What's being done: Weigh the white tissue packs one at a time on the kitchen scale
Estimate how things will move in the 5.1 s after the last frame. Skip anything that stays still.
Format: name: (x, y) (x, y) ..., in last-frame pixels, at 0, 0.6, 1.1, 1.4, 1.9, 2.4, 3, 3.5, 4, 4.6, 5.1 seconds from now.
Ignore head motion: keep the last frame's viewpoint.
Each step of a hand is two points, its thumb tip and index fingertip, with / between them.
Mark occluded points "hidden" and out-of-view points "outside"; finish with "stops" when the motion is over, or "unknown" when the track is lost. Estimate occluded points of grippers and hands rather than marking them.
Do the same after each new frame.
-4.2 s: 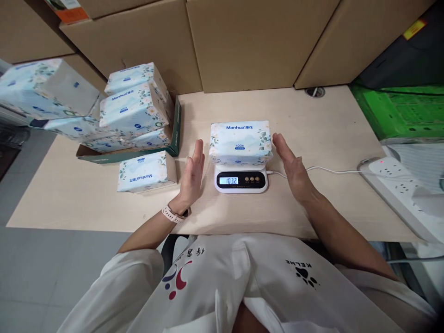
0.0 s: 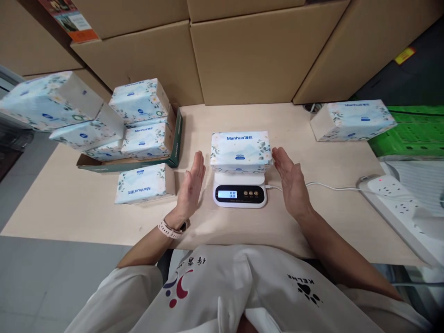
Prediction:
white floral tissue pack: (241, 151) (241, 151) (241, 151) (241, 151) (241, 151) (241, 151) (241, 151) (241, 149) (296, 119) (306, 121) (306, 121)
white floral tissue pack: (144, 184) (144, 184) (144, 184) (144, 184) (144, 184) (144, 184) (144, 184) (144, 184) (144, 184) (144, 184) (181, 161)
right hand: (294, 163)/(278, 146) (314, 159)/(280, 149) (318, 160)/(279, 146) (317, 159)/(279, 146) (304, 163)/(272, 150) (302, 164)/(272, 150) (300, 165)/(271, 150) (282, 153)/(273, 134) (307, 118)/(307, 110) (182, 174)/(180, 169) (198, 176)/(202, 145)

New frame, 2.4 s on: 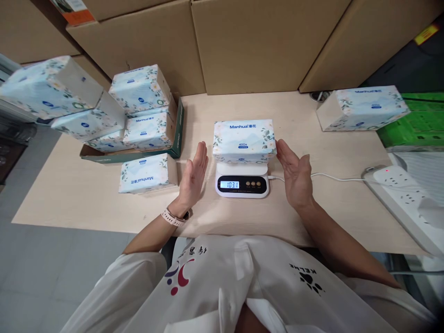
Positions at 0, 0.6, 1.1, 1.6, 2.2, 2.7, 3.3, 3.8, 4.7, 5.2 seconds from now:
white floral tissue pack: (244, 141) (244, 141) (245, 139) (303, 108) (314, 107) stops
white floral tissue pack: (147, 174) (147, 174) (147, 174) (147, 174) (147, 174) (184, 148) (244, 143) stops
right hand: (307, 152)/(276, 139) (305, 153)/(275, 139) (287, 140)/(278, 123) (314, 106)/(314, 97) (184, 162)/(182, 159) (201, 162)/(204, 133) (280, 150)/(272, 132) (307, 150)/(282, 135) (308, 151)/(280, 137) (309, 152)/(279, 138)

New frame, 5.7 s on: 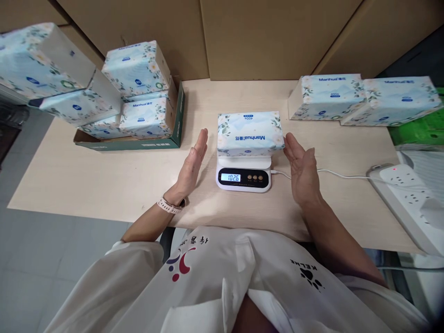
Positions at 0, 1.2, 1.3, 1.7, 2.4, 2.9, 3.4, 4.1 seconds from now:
white floral tissue pack: (250, 133) (291, 110) (374, 64) (435, 68) stops
white floral tissue pack: (146, 117) (146, 117) (146, 117) (146, 117) (146, 117) (146, 119) (125, 92) (247, 134)
left hand: (192, 146)/(209, 126) (261, 136)/(259, 105) (322, 109)/(317, 73) (436, 68)/(394, 69) (108, 124)/(122, 133) (122, 121)/(125, 138) unknown
right hand: (314, 147)/(284, 132) (336, 103)/(320, 94) outside/(420, 43) unknown

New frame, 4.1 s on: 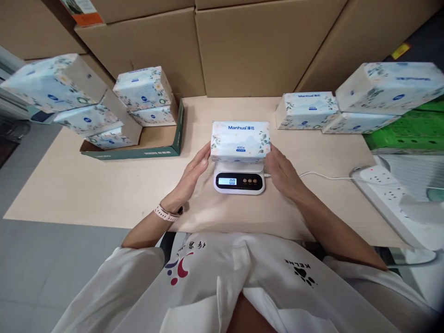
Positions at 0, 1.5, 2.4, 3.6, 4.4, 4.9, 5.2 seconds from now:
white floral tissue pack: (241, 141) (241, 142) (241, 142) (316, 84) (321, 87) stops
white floral tissue pack: (54, 83) (54, 83) (54, 83) (54, 83) (54, 83) (1, 33) (193, 62)
left hand: (207, 159)/(217, 141) (179, 151)/(202, 136) unknown
right hand: (266, 154)/(256, 137) (310, 150)/(290, 133) (305, 153)/(284, 136) (333, 75)/(338, 64) (101, 56)/(113, 77) (24, 11)/(55, 27) (245, 78)/(223, 67)

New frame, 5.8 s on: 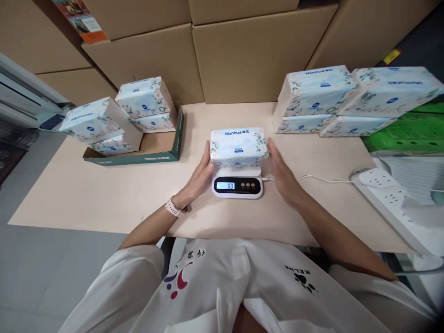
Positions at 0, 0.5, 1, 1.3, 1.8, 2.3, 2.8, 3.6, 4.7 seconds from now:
left hand: (213, 163)/(212, 135) (187, 165)/(185, 134) (180, 153)/(198, 138) unknown
right hand: (268, 162)/(266, 136) (308, 151)/(302, 127) (311, 149)/(284, 136) (312, 163)/(303, 133) (317, 158)/(299, 143) (310, 159)/(289, 144) (307, 158)/(274, 149) (284, 160)/(270, 140) (268, 161)/(260, 143)

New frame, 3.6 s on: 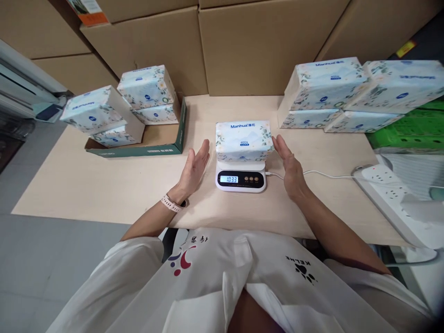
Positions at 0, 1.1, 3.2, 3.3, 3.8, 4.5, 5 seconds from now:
white floral tissue pack: (243, 141) (242, 140) (406, 49) stops
white floral tissue pack: (94, 110) (94, 110) (70, 100) (89, 84) (243, 143) (246, 140) (246, 140)
white floral tissue pack: (146, 87) (146, 87) (146, 87) (150, 86) (169, 84) stops
left hand: (190, 143)/(209, 137) (204, 143)/(220, 132) (11, 89)/(62, 80) (27, 86)/(72, 71) (222, 151)/(221, 127) (177, 135)/(205, 137) (178, 134)/(205, 140)
right hand: (290, 154)/(275, 133) (274, 154)/(265, 136) (83, 79)/(116, 80) unknown

